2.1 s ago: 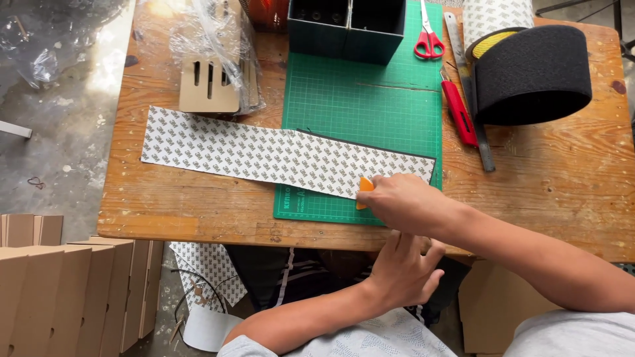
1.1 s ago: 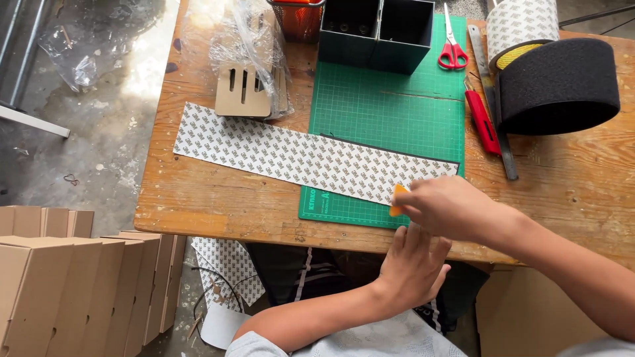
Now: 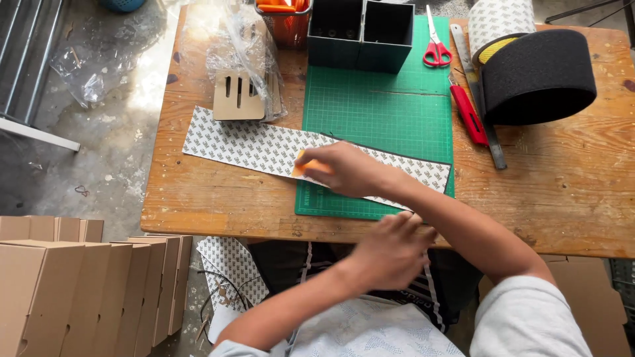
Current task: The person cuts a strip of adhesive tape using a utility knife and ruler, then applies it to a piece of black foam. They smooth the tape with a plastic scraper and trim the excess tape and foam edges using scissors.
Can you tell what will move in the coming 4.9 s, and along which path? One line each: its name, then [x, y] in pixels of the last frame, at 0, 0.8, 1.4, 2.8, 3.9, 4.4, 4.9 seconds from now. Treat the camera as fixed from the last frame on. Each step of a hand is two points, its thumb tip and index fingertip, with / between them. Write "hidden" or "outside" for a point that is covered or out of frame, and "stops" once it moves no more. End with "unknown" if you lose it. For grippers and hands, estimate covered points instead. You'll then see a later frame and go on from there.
white 3M tape strip on black foam: [301, 149] [354, 208] [437, 195] [427, 175] [432, 175] [428, 184] [418, 189]
orange plastic scraper: [309, 166] [475, 204] [439, 180] [354, 154] [363, 169] [357, 152] [387, 139]
left hand: [427, 258]/[433, 231] [357, 187]/[334, 179] [416, 196]/[394, 197] [435, 259]/[422, 202] [423, 249]/[399, 192] stops
right hand: [305, 174]/[298, 168] [465, 208]/[459, 191] [433, 193]/[432, 181] [378, 166]/[369, 170] [370, 175]/[369, 175] [366, 159]/[367, 158] [380, 146]/[380, 147]

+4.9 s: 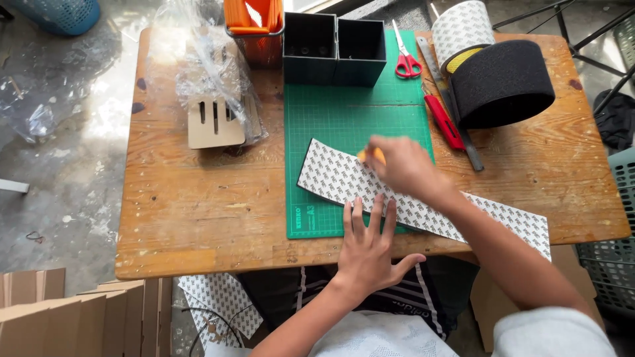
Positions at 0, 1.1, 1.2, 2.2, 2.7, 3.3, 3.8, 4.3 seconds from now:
white 3M tape strip on black foam: [417, 206] [408, 207] [408, 206] [403, 206] [409, 207] [408, 194] [388, 188] [394, 197]
orange plastic scraper: [373, 156] [316, 131] [319, 128] [332, 156] [316, 135] [352, 190] [283, 153] [397, 209]
left hand: [426, 261]/[392, 206] [423, 254]/[394, 212] [422, 250]/[393, 209] [437, 257]/[408, 215] [427, 253]/[413, 214] [419, 260]/[403, 238] [420, 258]/[402, 221] [441, 284]/[436, 242]
right hand: [367, 163]/[367, 163] [318, 132]/[317, 136] [315, 134]/[314, 130] [336, 153]/[342, 162] [313, 136]/[312, 137] [357, 198]/[361, 205] [291, 149]/[300, 159] [391, 219]/[395, 219]

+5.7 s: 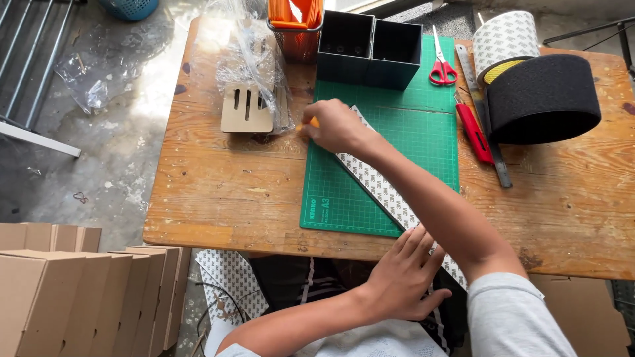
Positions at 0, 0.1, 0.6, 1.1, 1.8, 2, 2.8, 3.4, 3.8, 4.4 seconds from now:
white 3M tape strip on black foam: [402, 211] [405, 206] [415, 214] [413, 212] [398, 230] [398, 177] [338, 127] [328, 124] [327, 125] [338, 135]
orange plastic scraper: [311, 123] [326, 115] [354, 146] [337, 120] [444, 96] [485, 86] stops
red-handled scissors: [440, 60] [440, 60] [440, 60] [440, 60] [440, 60] [440, 60] [440, 60] [437, 59] [443, 48] [455, 137]
left hand: [449, 292]/[446, 242] [438, 266]/[435, 239] [428, 237]/[400, 192] [420, 226]/[400, 195] [385, 217]/[391, 194] [393, 200]/[408, 177] [429, 127]/[438, 145] [417, 137]/[419, 149] [418, 138]/[420, 149] [429, 155]/[418, 176]
right hand: [302, 131]/[304, 128] [318, 122]/[318, 117] [353, 156]/[362, 163] [328, 127]/[328, 121] [382, 130]/[376, 116] [417, 97]/[414, 93] [467, 61]/[469, 67] [438, 73]/[446, 72] [438, 70]/[445, 69] [446, 160]/[443, 136]

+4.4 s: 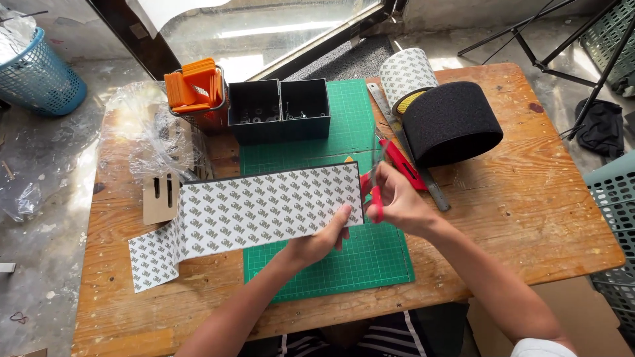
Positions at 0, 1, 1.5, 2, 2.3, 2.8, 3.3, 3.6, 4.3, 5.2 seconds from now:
white 3M tape strip on black foam: [258, 210] [241, 222] [238, 220] [237, 222] [238, 222] [235, 224] [233, 227] [233, 226] [237, 227] [241, 226]
red-handled scissors: [374, 185] [352, 229] [352, 230] [351, 233] [350, 233] [350, 231] stops
left hand: [353, 210]/[349, 232] [337, 205]/[339, 231] [336, 204]/[331, 232] [337, 203]/[337, 231] [336, 203]/[336, 232] [337, 202]/[335, 231] [338, 205]/[338, 226] [338, 205]/[338, 227] [339, 207]/[338, 233] [343, 208]/[340, 238]
right hand: [369, 213]/[366, 183] [351, 268]/[345, 236] [350, 264]/[351, 242] [346, 271]/[348, 244] [346, 271]/[348, 245] stops

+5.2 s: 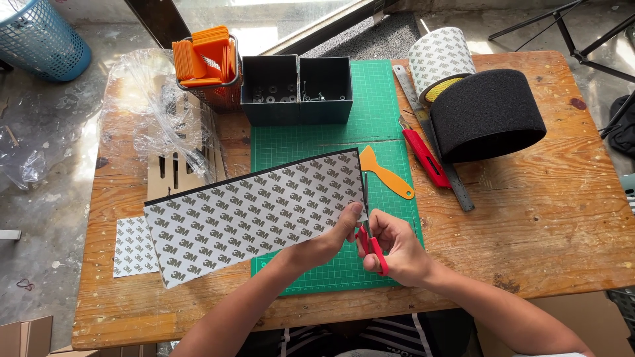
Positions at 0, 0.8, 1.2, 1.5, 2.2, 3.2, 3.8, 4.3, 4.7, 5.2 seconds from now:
white 3M tape strip on black foam: [249, 217] [252, 217] [254, 218] [255, 220] [260, 219] [263, 220] [267, 221] [267, 222] [268, 224] [270, 226]
red-handled scissors: [368, 226] [371, 224] [372, 223] [374, 222] [379, 220] [383, 219] [385, 217] [386, 215] stops
left hand: [363, 204]/[357, 236] [372, 209]/[362, 242] [366, 212]/[363, 243] [367, 211]/[365, 243] [370, 213]/[366, 245] [375, 216]/[370, 249] [377, 220]/[374, 251] stops
right hand: [361, 270]/[364, 247] [360, 265]/[363, 242] [360, 263]/[364, 240] [367, 267]/[364, 240] [370, 262]/[367, 235] [378, 258]/[371, 234] [382, 261]/[373, 237] [373, 259]/[371, 235] [381, 257]/[374, 233] [384, 256]/[379, 232]

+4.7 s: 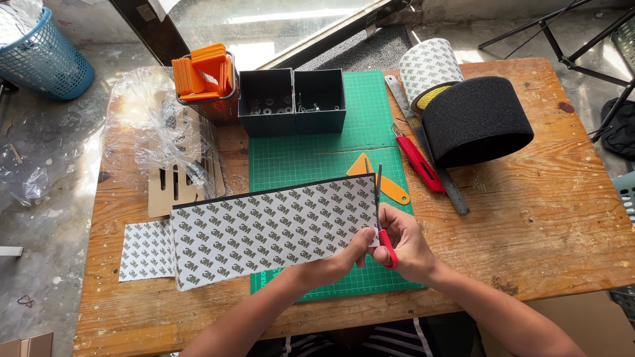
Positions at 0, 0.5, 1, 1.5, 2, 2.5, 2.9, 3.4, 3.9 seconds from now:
white 3M tape strip on black foam: [264, 232] [265, 234] [268, 235] [270, 233] [270, 234] [273, 234] [272, 226] [262, 183] [265, 182]
red-handled scissors: [379, 217] [379, 215] [382, 213] [384, 210] [384, 207] [386, 205] [388, 205] [394, 221] [394, 226]
left hand: [369, 225]/[368, 254] [369, 225]/[369, 253] [371, 228]/[369, 256] [380, 240]/[364, 268] [379, 241]/[363, 267] [383, 242]/[362, 269] [376, 240]/[366, 264] [354, 253]/[339, 266] [357, 251]/[340, 262]
right hand: [373, 260]/[368, 238] [376, 259]/[373, 237] [375, 260]/[368, 237] [372, 246]/[386, 234] [377, 244]/[394, 230] [380, 242]/[393, 231] [380, 238]/[392, 228] [415, 266]/[397, 244] [416, 271]/[397, 248]

